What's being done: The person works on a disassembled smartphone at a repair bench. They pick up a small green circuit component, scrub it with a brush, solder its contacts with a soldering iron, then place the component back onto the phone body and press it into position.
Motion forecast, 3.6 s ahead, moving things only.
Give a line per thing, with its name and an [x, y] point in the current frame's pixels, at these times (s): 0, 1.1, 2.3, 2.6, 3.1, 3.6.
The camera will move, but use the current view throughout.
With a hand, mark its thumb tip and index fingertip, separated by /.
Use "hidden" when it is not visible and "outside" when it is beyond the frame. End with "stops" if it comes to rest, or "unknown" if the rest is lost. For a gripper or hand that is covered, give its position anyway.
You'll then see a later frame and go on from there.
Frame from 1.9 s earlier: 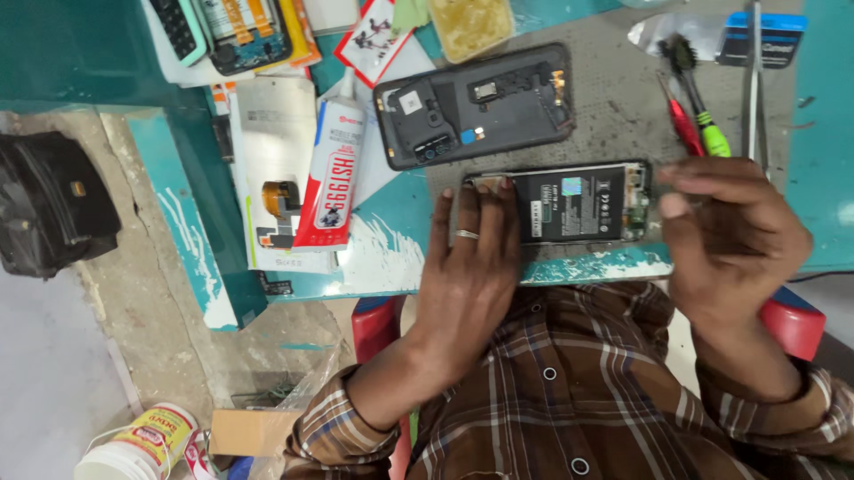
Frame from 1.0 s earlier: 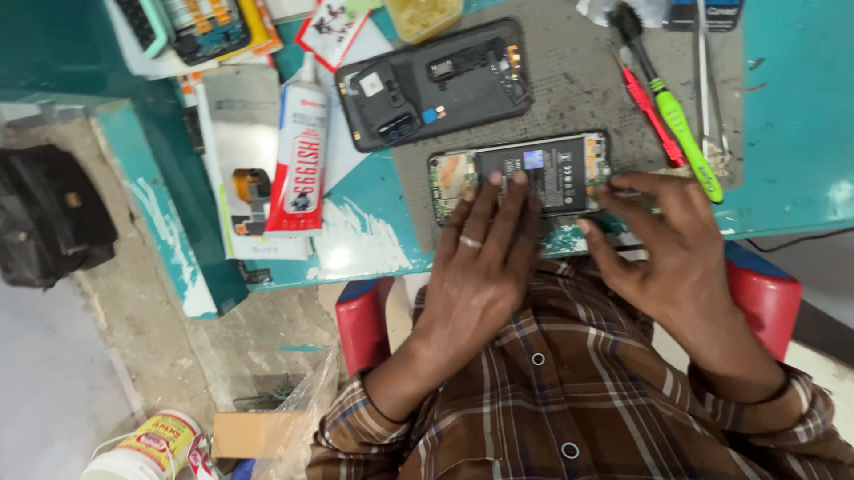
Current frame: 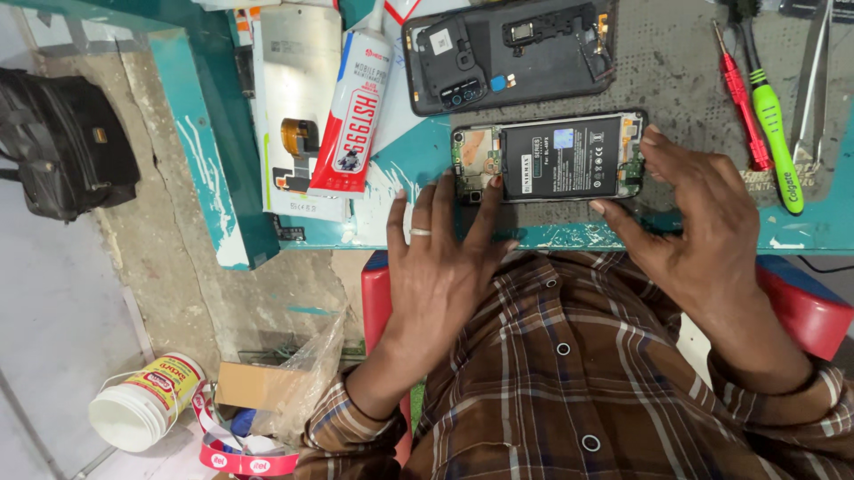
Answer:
opened smartphone body with battery: [548, 160] [532, 149] [532, 146] [535, 144] [540, 148] [538, 151]
small green circuit board: [631, 168] [631, 168] [637, 121] [647, 118] [667, 122] [664, 143]
left hand: [506, 241]/[491, 177] [570, 190]/[579, 138] [574, 189]/[604, 151] [583, 170]/[616, 150] [586, 174]/[622, 152] [611, 193]/[609, 147]
right hand: [603, 206]/[645, 144] [579, 258]/[610, 167] [648, 238]/[662, 175] [643, 244]/[657, 185] [646, 239]/[656, 181] [637, 176]/[662, 138]

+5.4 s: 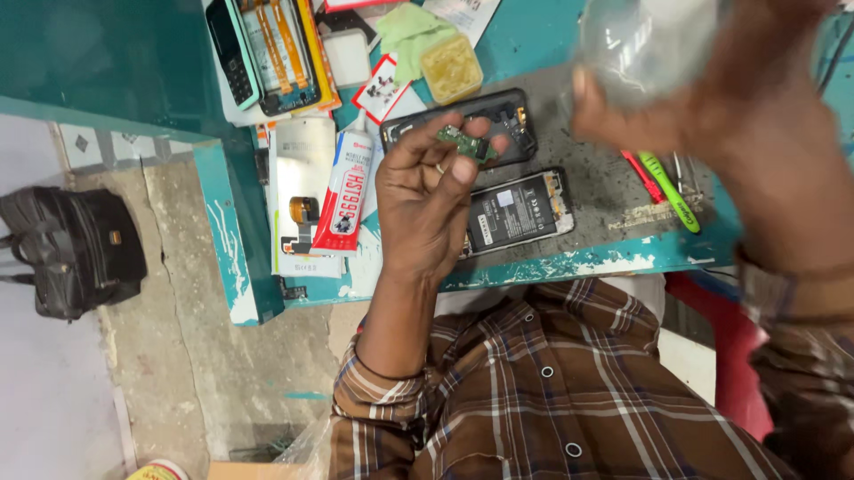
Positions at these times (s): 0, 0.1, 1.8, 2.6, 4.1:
small green circuit board: [466, 143] [466, 142] [466, 200] [515, 205] [492, 192]
clear plastic bottle: [647, 47] [584, 147] [582, 52] stops
green and black toothbrush: [660, 177] [660, 177] [660, 177] [571, 222] [639, 232]
left hand: [470, 163]/[459, 132] [469, 166]/[456, 132] [463, 211]/[455, 176] [500, 219]/[484, 188] [491, 208]/[477, 184]
right hand: [600, 86]/outside [571, 179]/[592, 77] [654, 51]/[674, 27] [579, 224]/[576, 189] [606, 225]/[609, 187]

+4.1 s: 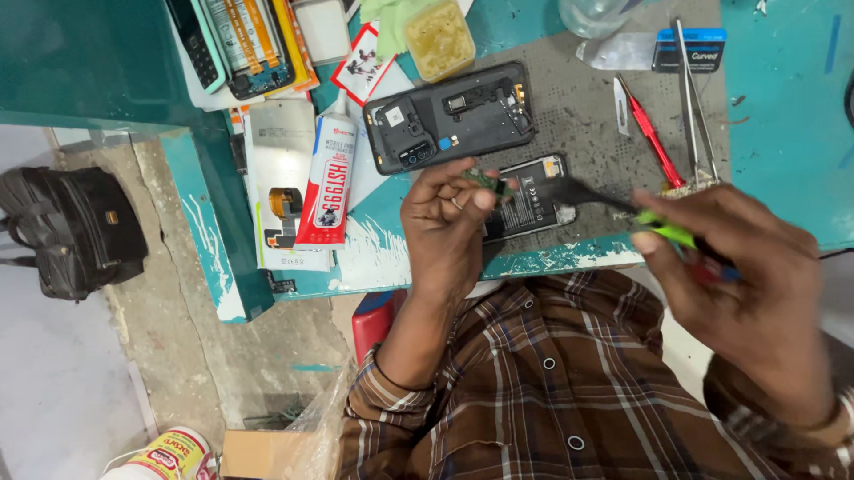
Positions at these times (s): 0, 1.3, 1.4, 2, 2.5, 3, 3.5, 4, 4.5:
small green circuit board: [488, 184] [517, 215] [513, 213] [493, 206] [522, 213] [538, 251] [539, 236] [538, 203] [549, 218]
green and black toothbrush: [658, 224] [598, 238] [598, 240] [597, 236] [629, 237] [659, 229] [656, 206] [635, 244] [645, 227]
left hand: [488, 203]/[472, 176] [522, 236]/[511, 220] [518, 231]/[509, 208] [488, 225]/[484, 196] [503, 213]/[506, 195] [522, 245]/[541, 225] [522, 237]/[535, 215] [520, 213]/[523, 192] [537, 226]/[532, 208]
right hand: [622, 231]/[627, 187] [588, 243]/[585, 220] [586, 247]/[586, 220] [593, 242]/[589, 216] [615, 242]/[597, 213] [630, 223]/[602, 217] [632, 219]/[594, 210] [632, 244]/[593, 230] [628, 223]/[596, 202]

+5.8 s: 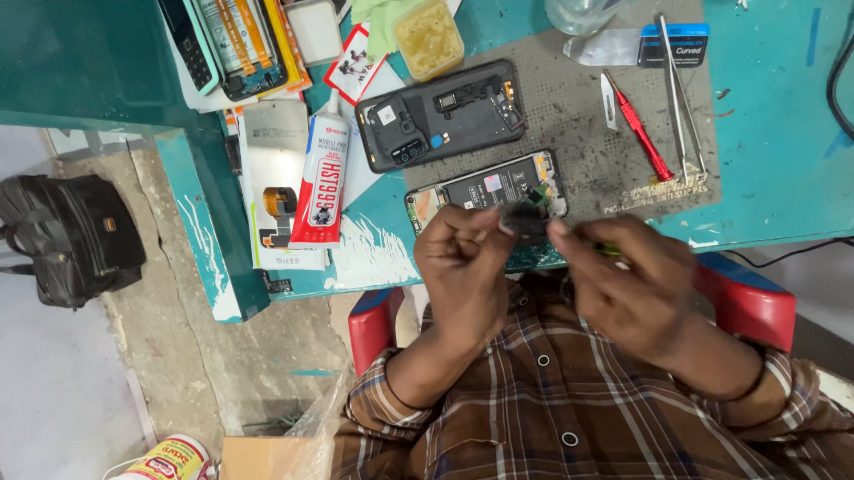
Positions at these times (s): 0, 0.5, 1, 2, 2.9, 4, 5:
small green circuit board: [531, 203] [582, 214] [547, 195] [566, 200] [511, 220] [556, 202] [552, 206]
green and black toothbrush: [603, 247] [632, 216] [616, 250] [608, 227] [729, 111] [668, 150] [668, 150]
left hand: [502, 219]/[489, 219] [568, 258]/[566, 246] [532, 223]/[533, 197] [546, 224]/[544, 207] [510, 229]/[503, 215] [541, 225]/[548, 213] [539, 220]/[538, 197]
right hand: [596, 227]/[572, 196] [590, 222]/[599, 222] [584, 217]/[596, 231] [560, 233]/[571, 229] [697, 98]/[695, 82] [610, 178]/[618, 148] outside

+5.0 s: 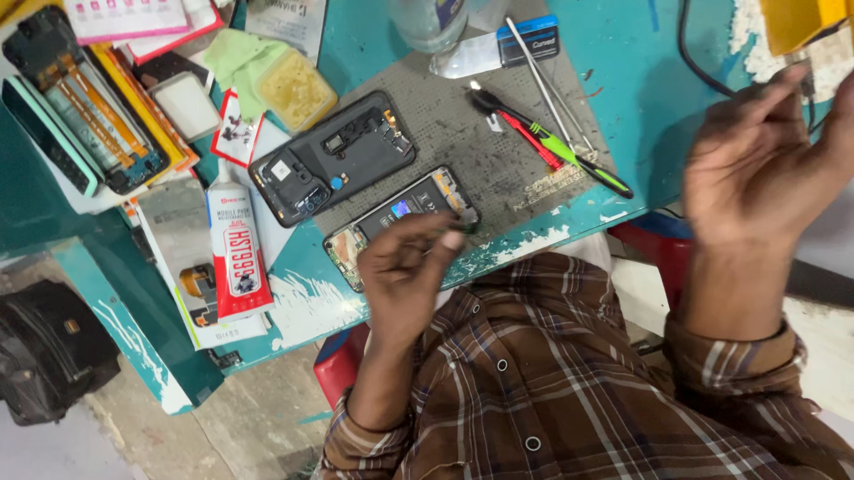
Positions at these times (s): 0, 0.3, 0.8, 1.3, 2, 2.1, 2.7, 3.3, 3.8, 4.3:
small green circuit board: [462, 225] [419, 235] [413, 241] [403, 223] [464, 245] [467, 244] [432, 238] [427, 244] stops
yellow-handled soldering iron: [827, 13] [827, 13] outside [692, 168] [477, 256] [478, 254] [465, 333] [458, 317] [468, 312] [472, 305]
left hand: [453, 242]/[446, 220] [401, 240]/[387, 225] [402, 242]/[387, 219] [382, 237]/[372, 226] [453, 256]/[433, 226] [462, 267]/[437, 228] [415, 252]/[398, 227] [415, 271]/[407, 247] stops
right hand: [831, 98]/[785, 105] outside/[837, 67] outside/[842, 29] [740, 198]/[708, 166] [489, 262]/[510, 231] [493, 258]/[518, 224] [540, 303]/[534, 266] [525, 296]/[526, 271] [518, 290]/[522, 272] [512, 283]/[503, 285]

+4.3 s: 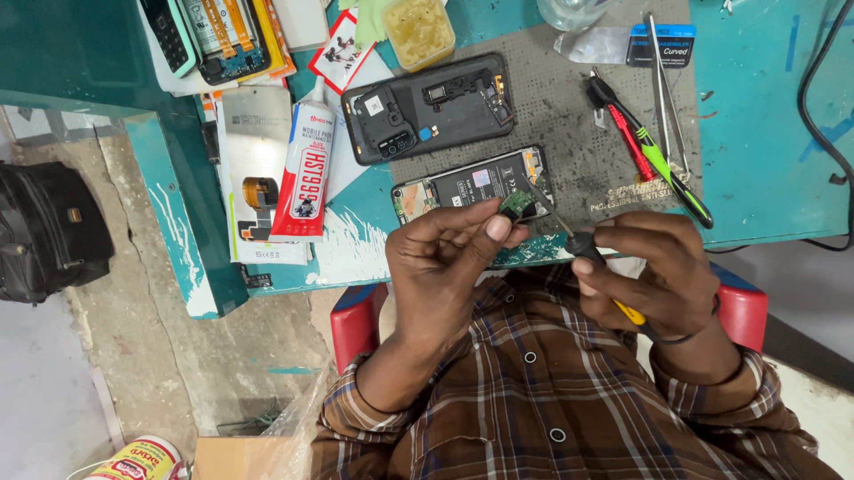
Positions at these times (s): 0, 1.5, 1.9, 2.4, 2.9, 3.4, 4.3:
small green circuit board: [519, 204] [528, 189] [533, 193] [533, 194] [533, 194] [531, 195] [525, 194]
left hand: [499, 228]/[498, 202] [501, 215]/[502, 187] [504, 217]/[469, 190] [504, 217]/[466, 190] [505, 219]/[465, 193] [505, 218]/[465, 194] [502, 222]/[452, 206]
right hand: [579, 267]/[575, 266] [584, 271]/[601, 259] [572, 275]/[587, 260] [573, 277]/[589, 258] [577, 281]/[590, 258] [580, 277]/[594, 253] [567, 269]/[574, 260]

